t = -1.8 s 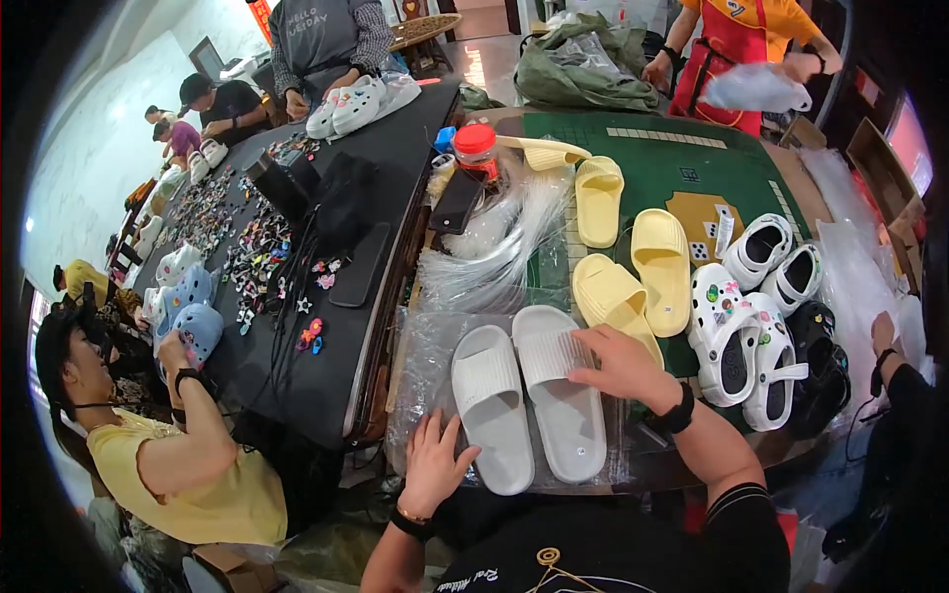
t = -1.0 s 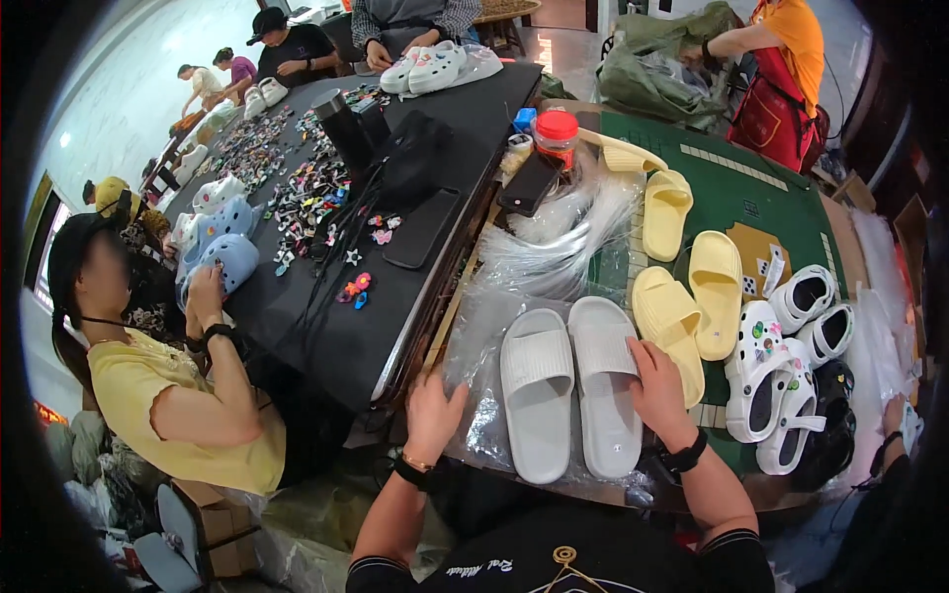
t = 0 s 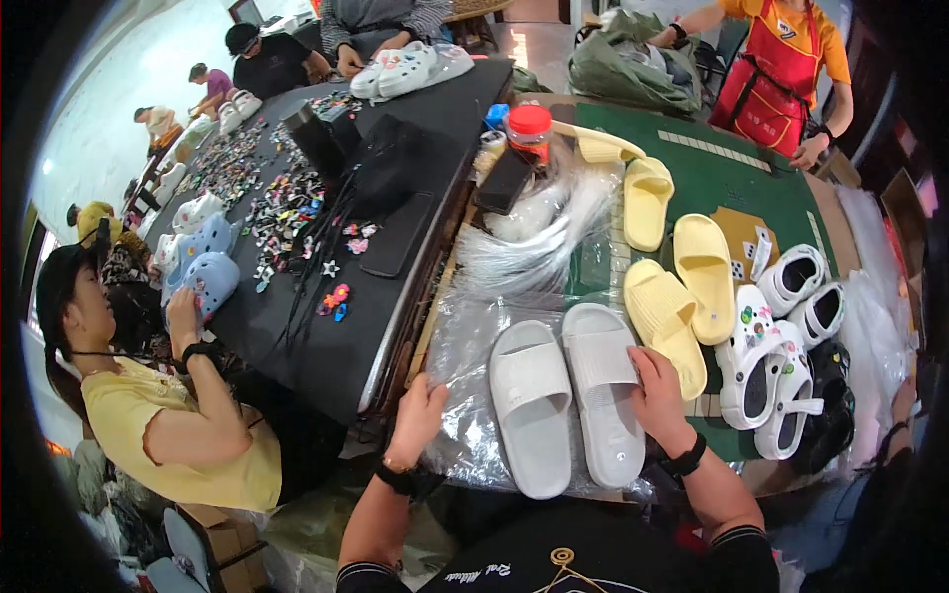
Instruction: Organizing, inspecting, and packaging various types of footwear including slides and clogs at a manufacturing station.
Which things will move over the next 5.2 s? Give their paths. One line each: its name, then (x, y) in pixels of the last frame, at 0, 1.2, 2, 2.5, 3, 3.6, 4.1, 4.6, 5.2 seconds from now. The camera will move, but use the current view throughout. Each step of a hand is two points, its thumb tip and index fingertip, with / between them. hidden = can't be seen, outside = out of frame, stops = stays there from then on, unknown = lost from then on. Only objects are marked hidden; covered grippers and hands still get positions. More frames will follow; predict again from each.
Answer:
light gray slide: (603, 393) (584, 392) stops
thin clear plastic tie: hidden hidden (679, 304) (542, 456) (531, 510) (534, 418) (523, 389) hidden hidden
left hand: (444, 388)/(435, 381) (522, 453)/(513, 422) (528, 443)/(525, 419) (515, 440)/(528, 448) (509, 489)/(504, 506) (501, 430)/(500, 439) (477, 370)/(470, 373) (494, 357)/(467, 366) (521, 438)/(515, 429)
right hand: (642, 387)/(637, 350) (595, 276)/(589, 276) (708, 319)/(686, 270) (592, 488)/(565, 457) (577, 530)/(554, 518) (577, 434)/(563, 413) (583, 424)/(573, 399) (575, 425)/(564, 399) (575, 420)/(566, 392)

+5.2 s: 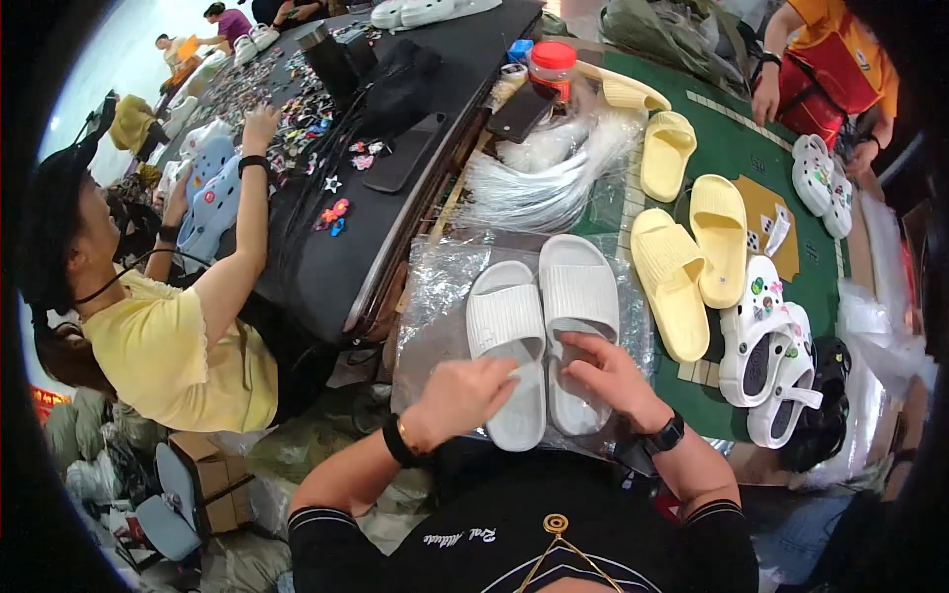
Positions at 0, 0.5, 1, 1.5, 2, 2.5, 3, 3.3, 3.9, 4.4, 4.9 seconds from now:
light gray slide: (506, 348) (509, 346) (509, 337) (509, 337) (511, 339) (517, 340) (525, 332) (518, 336) (519, 387) stops
thin clear plastic tie: hidden hidden (617, 268) (599, 245) (602, 248) (570, 245) (573, 245) (575, 246) (579, 246) (556, 262) (552, 272)
left hand: (513, 378)/(508, 367) (526, 376)/(526, 349) (530, 377)/(524, 336) (532, 378)/(525, 339) (536, 373)/(528, 337) (539, 378)/(532, 340) (552, 366)/(548, 336) (551, 367)/(547, 328) (570, 268)/(572, 247) (555, 274)/(552, 270) (544, 275)/(548, 272)
right hand: (572, 368)/(565, 337) (577, 377)/(566, 348) (624, 278)/(623, 267) (606, 247)/(612, 246) (609, 251)/(614, 241) (584, 249)/(577, 242) (557, 267)/(563, 265) (564, 259)/(566, 255) (580, 256)/(581, 258) (566, 270)/(568, 270) (561, 280)/(560, 265)

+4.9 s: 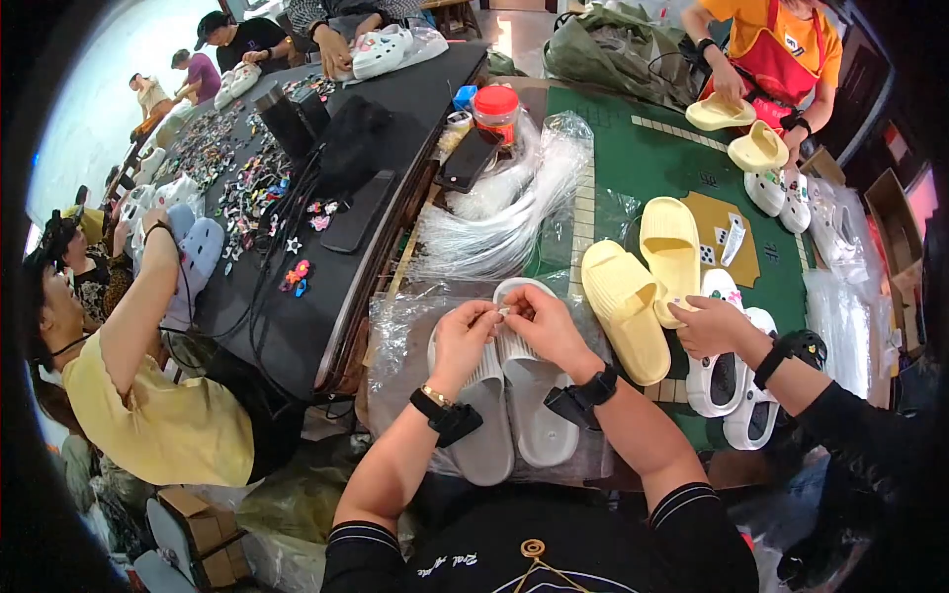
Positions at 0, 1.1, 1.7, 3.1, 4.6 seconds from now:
light gray slide: (477, 408) (477, 408) (477, 408) (462, 397) (770, 282)
light gray slide: (537, 385) (537, 385) (537, 385) (532, 349) (794, 320)
thin clear plastic tie: (501, 310) (517, 300) (523, 303) hidden hidden
left hand: (493, 313)/(497, 311) (512, 311)/(511, 309) (515, 311)/(511, 309) (423, 355)/(422, 343) (423, 377)/(423, 364)
right hand: (510, 316)/(508, 303) (523, 312)/(517, 297) (526, 308)/(524, 292) (484, 386)/(511, 382) (614, 368)/(625, 363)

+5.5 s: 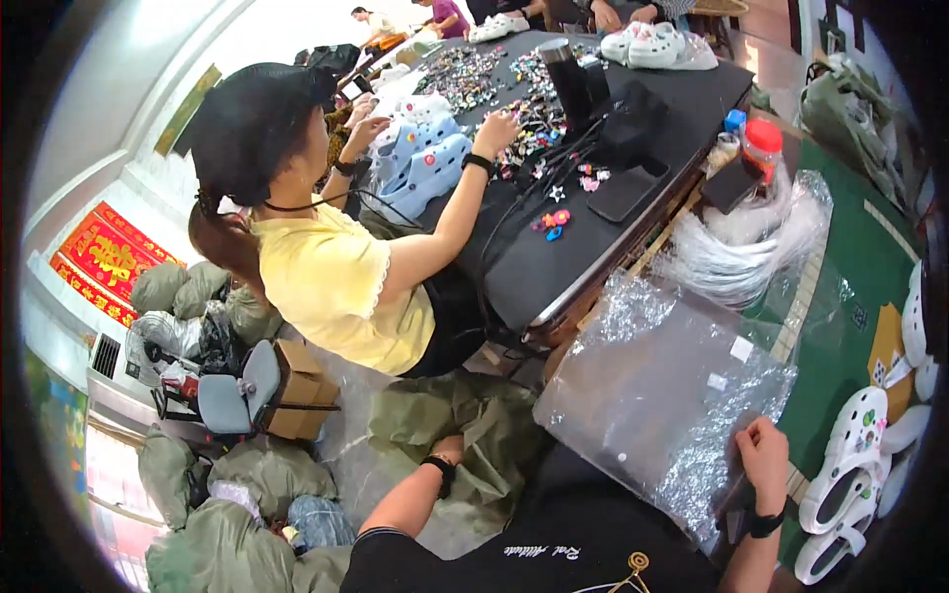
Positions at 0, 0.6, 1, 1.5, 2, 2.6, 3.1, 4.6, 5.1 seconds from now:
left hand: (457, 444)/(457, 442) (516, 414)/(538, 429) (437, 441)/(435, 444) (492, 420)/(494, 411) (466, 407)/(456, 405) (421, 407)/(411, 402) (403, 449)/(393, 444) (357, 455)/(349, 448) (362, 452)/(355, 446)

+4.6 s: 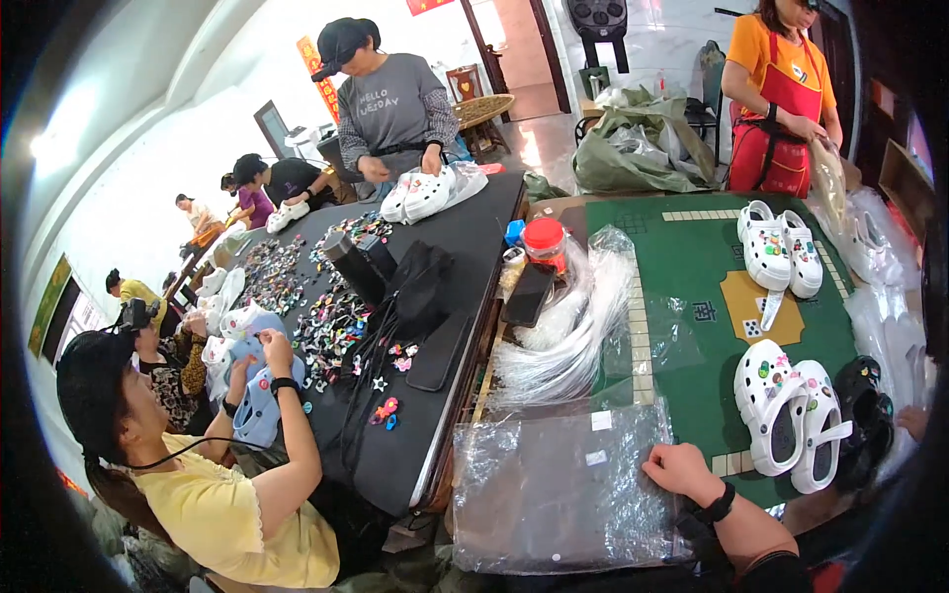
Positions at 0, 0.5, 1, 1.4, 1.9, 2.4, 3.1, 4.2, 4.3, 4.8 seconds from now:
pale yellow slide: hidden hidden hidden hidden (616, 325) (757, 301) (757, 301) (628, 400) (605, 424) (591, 436)
pale yellow slide: hidden hidden hidden hidden (641, 417) (730, 340) (730, 340) (684, 433) (664, 446) (644, 463)
clear plastic bag: hidden hidden hidden hidden (634, 374) (744, 320) (744, 320) (653, 425) (634, 438) (613, 458)
left hand: outside outside outside outside (561, 455)/(553, 442) (658, 272)/(674, 226) (581, 572)/(592, 537) (528, 456)/(545, 454) (527, 485)/(539, 474) (577, 503)/(569, 487)
right hand: (645, 467)/(655, 466) (645, 467)/(654, 467) (651, 463)/(659, 462) (631, 469)/(638, 467) (656, 438)/(657, 440) (684, 456)/(683, 459) (707, 385)/(700, 389) (753, 373)/(735, 375) (716, 386)/(701, 400) (698, 394)/(692, 402)

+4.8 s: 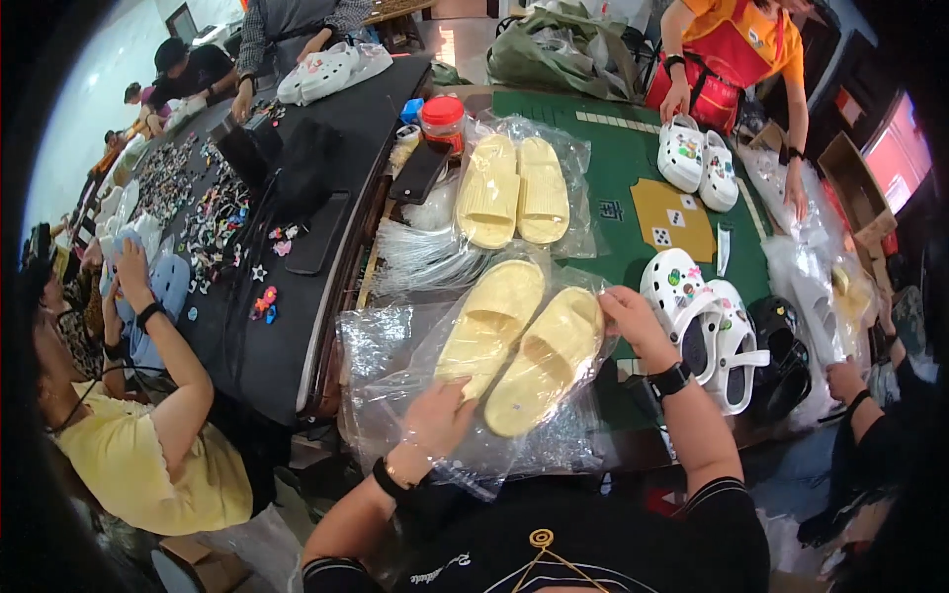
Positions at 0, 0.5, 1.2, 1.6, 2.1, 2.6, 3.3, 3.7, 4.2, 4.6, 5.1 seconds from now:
pale yellow slide: (488, 326) (482, 330) (364, 363) (241, 309) (242, 330) (242, 330) (242, 330) (242, 330) hidden hidden hidden
pale yellow slide: (546, 360) (536, 379) (451, 415) (324, 323) (350, 327) (346, 347) (346, 347) (346, 347) (346, 347) (346, 347) hidden
pale yellow slide: (489, 190) (489, 190) (489, 190) (489, 190) (586, 214) (617, 214) (548, 270) (370, 272) (297, 206) (285, 219) (339, 205)
pale yellow slide: (541, 190) (541, 190) (541, 190) (541, 190) (617, 176) (726, 219) (645, 272) (566, 225) (548, 206) (488, 209) (459, 260)
clear plastic bag: (512, 353) (520, 359) (535, 323) (574, 229) (645, 283) (730, 292) (727, 325) (714, 292) (699, 272) (644, 280) (614, 297)
clear plastic bag: (520, 185) (520, 185) (520, 185) (520, 185) (607, 190) (677, 196) (632, 242) (614, 225) (576, 205) (528, 203) (516, 256)
left hand: (476, 401)/(466, 383) (501, 367)/(506, 357) (403, 404)/(403, 393) (273, 325)/(270, 320) (358, 370)/(343, 341) (484, 383)/(482, 352) (530, 355)/(506, 313) (318, 319)/(308, 291) (180, 304)/(156, 261) (184, 289)/(177, 257) (238, 259)/(257, 232)
right hand: (604, 293)/(597, 302) (621, 280)/(613, 293) (593, 234)/(595, 231) (649, 214)/(651, 213) (677, 179)/(670, 170) (750, 91)/(737, 74) (824, 104)/(792, 76) (751, 121)/(738, 116) (720, 134)/(712, 130) (666, 139)/(661, 134) (651, 176)/(641, 168)

